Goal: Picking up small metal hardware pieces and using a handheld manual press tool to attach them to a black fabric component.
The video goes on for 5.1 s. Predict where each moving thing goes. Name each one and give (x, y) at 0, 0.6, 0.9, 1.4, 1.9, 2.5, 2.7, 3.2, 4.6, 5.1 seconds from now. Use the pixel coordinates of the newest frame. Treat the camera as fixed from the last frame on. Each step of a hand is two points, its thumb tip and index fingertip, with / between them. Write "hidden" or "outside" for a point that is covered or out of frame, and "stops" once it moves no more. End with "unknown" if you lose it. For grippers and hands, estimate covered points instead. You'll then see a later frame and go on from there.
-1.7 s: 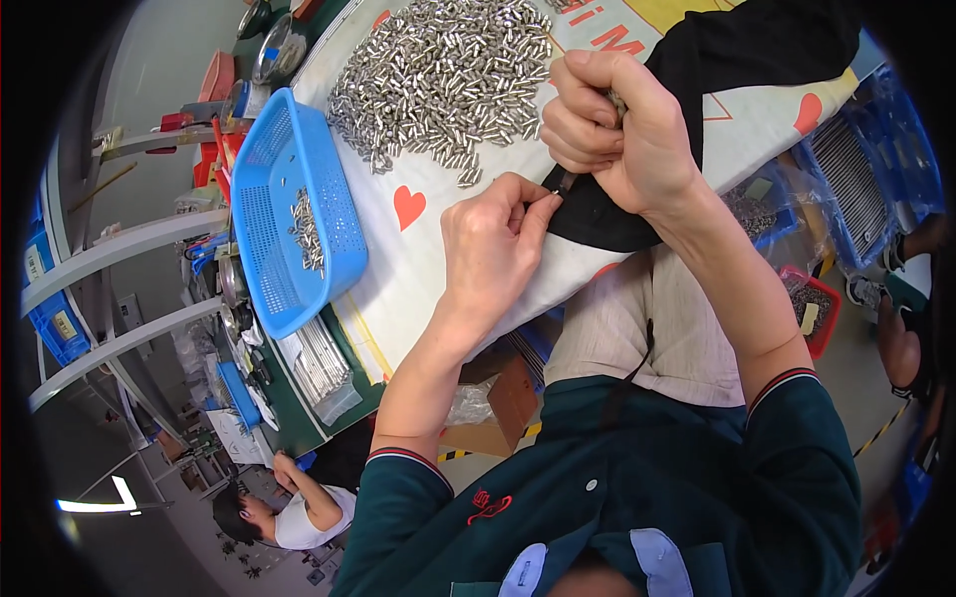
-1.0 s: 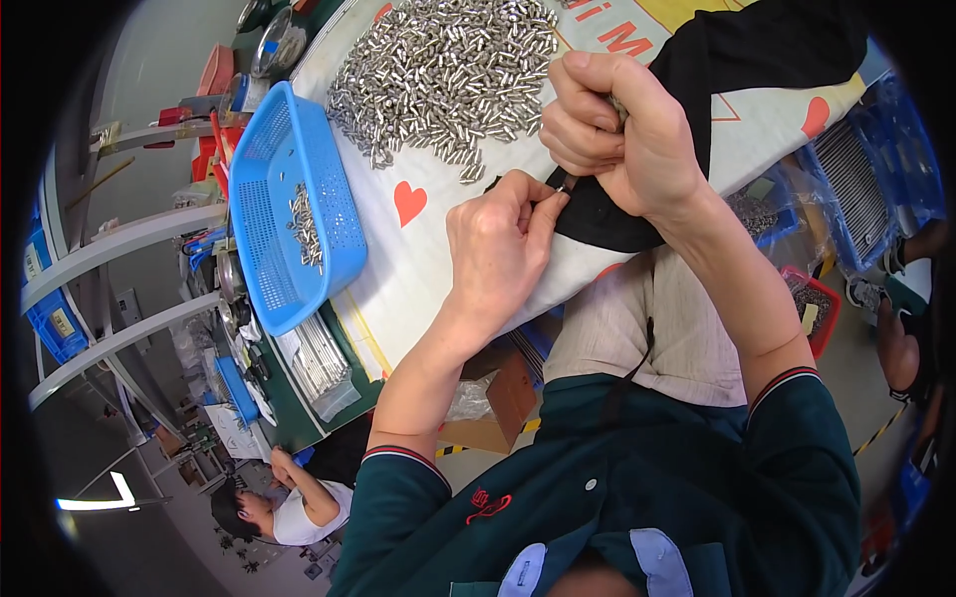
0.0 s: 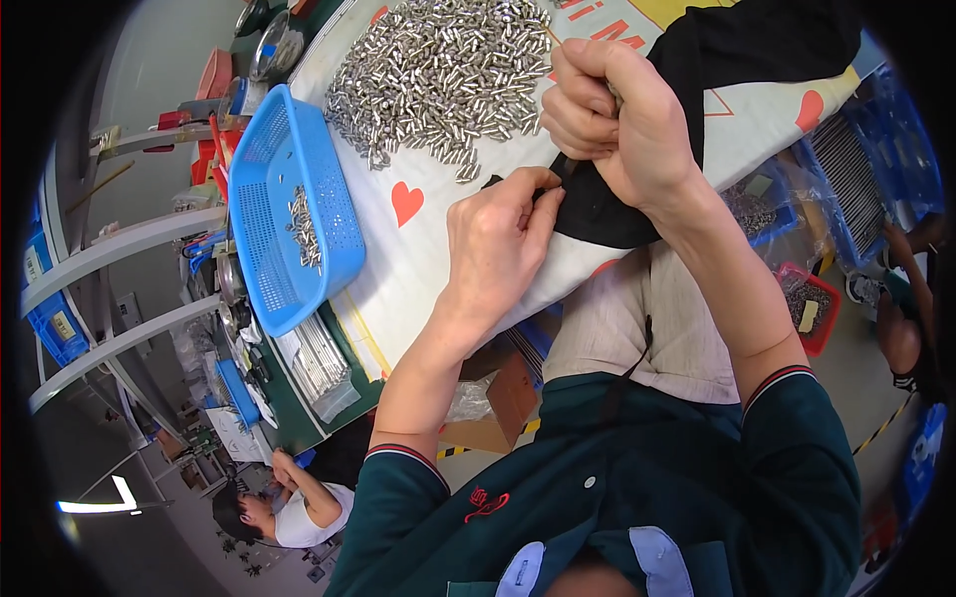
small silver metal pin: (534, 177) (500, 160) (507, 160) hidden hidden hidden hidden hidden hidden hidden
small silver metal pin: hidden hidden hidden hidden hidden (547, 175) (554, 178) (556, 178) (479, 181) (498, 151)
left hand: (549, 195)/(543, 186) (484, 157)/(497, 161) (490, 155)/(505, 150) (424, 139)/(455, 163) (493, 151)/(488, 148) (538, 181)/(526, 183) (543, 186)/(531, 189) (545, 186)/(531, 192) (481, 156)/(485, 161) (480, 149)/(505, 131)

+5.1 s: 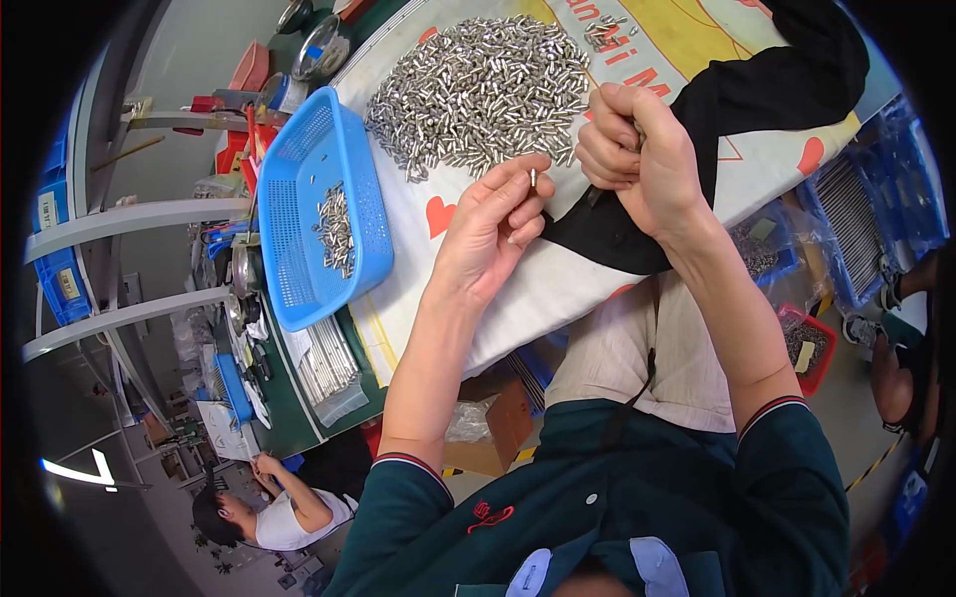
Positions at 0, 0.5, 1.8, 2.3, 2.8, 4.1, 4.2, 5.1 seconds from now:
small silver metal pin: hidden hidden (510, 196) (579, 217) (579, 218) (583, 218) (579, 216) (541, 193)
left hand: (518, 174)/(541, 161) (484, 162)/(510, 159) (488, 210)/(487, 197) (564, 225)/(566, 212) (565, 225)/(559, 202) (573, 227)/(571, 199) (571, 226)/(573, 208) (528, 184)/(546, 179)

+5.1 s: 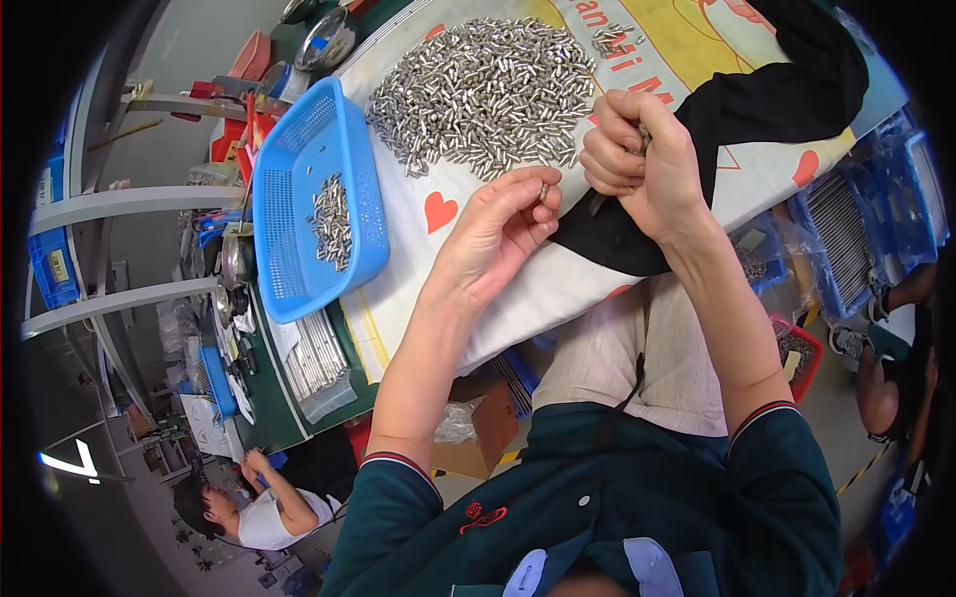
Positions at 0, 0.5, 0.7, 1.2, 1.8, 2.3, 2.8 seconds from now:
small silver metal pin: hidden (517, 191) (519, 189) (547, 200) (582, 215) stops
left hand: (532, 182)/(549, 178) (495, 189)/(495, 188) (511, 198)/(506, 191) (569, 229)/(574, 224) (568, 226)/(561, 224) stops

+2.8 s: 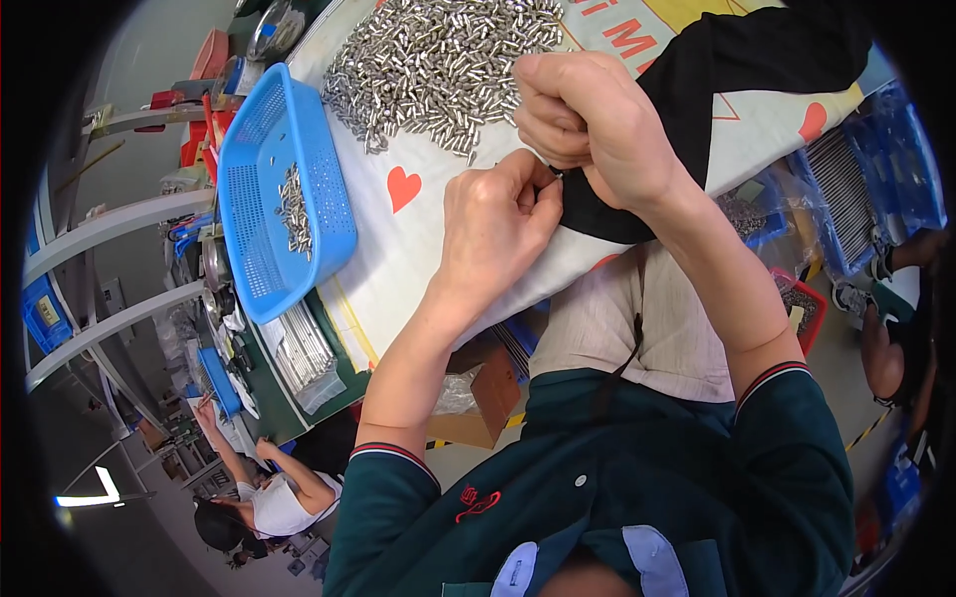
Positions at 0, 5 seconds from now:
left hand: (545, 189)/(535, 195) (479, 148)/(477, 145)

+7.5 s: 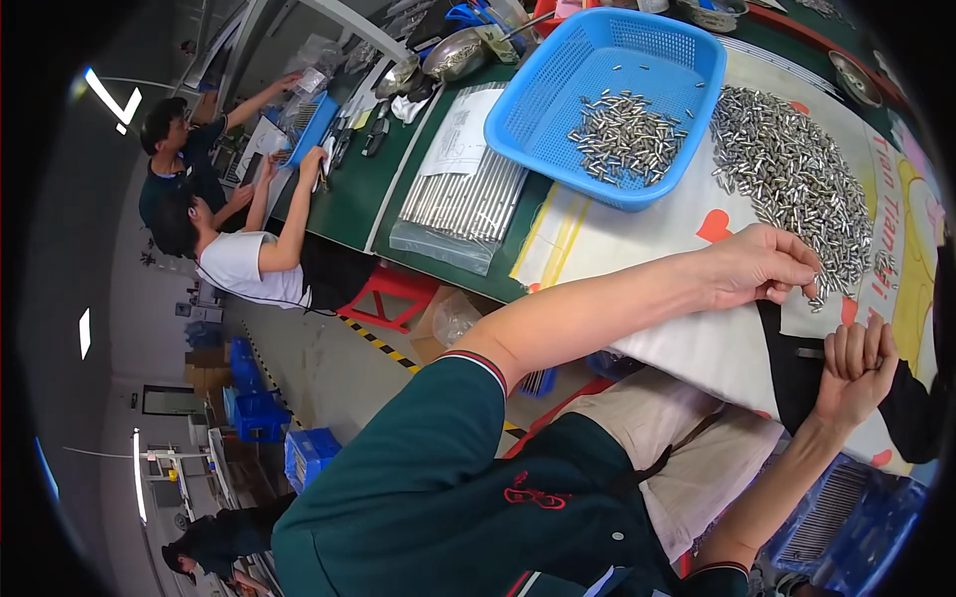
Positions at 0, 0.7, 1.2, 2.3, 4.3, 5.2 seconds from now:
metal scraping blade tool: (811, 352) (814, 356) (814, 360) (822, 368) hidden hidden
small silver metal pin: (816, 281) (797, 278) hidden (785, 351) (797, 301) hidden
left hand: (807, 275)/(810, 272) (796, 267)/(806, 280) (798, 290)/(800, 295) (778, 347)/(770, 342) (798, 291)/(806, 292) (762, 269)/(747, 261)

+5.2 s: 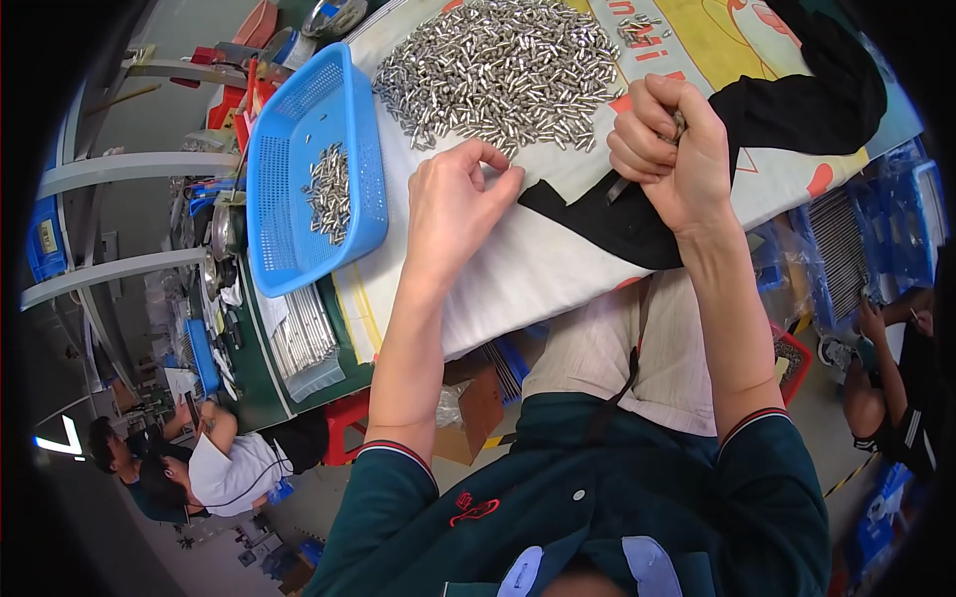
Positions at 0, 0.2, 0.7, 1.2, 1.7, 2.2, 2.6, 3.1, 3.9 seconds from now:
small silver metal pin: hidden hidden hidden hidden (596, 207) (595, 207) (595, 207) (593, 209) (558, 168)
left hand: (506, 169)/(493, 176) (508, 171)/(496, 176) (592, 209)/(593, 207) (580, 215)/(570, 212) (582, 215)/(569, 216) unknown

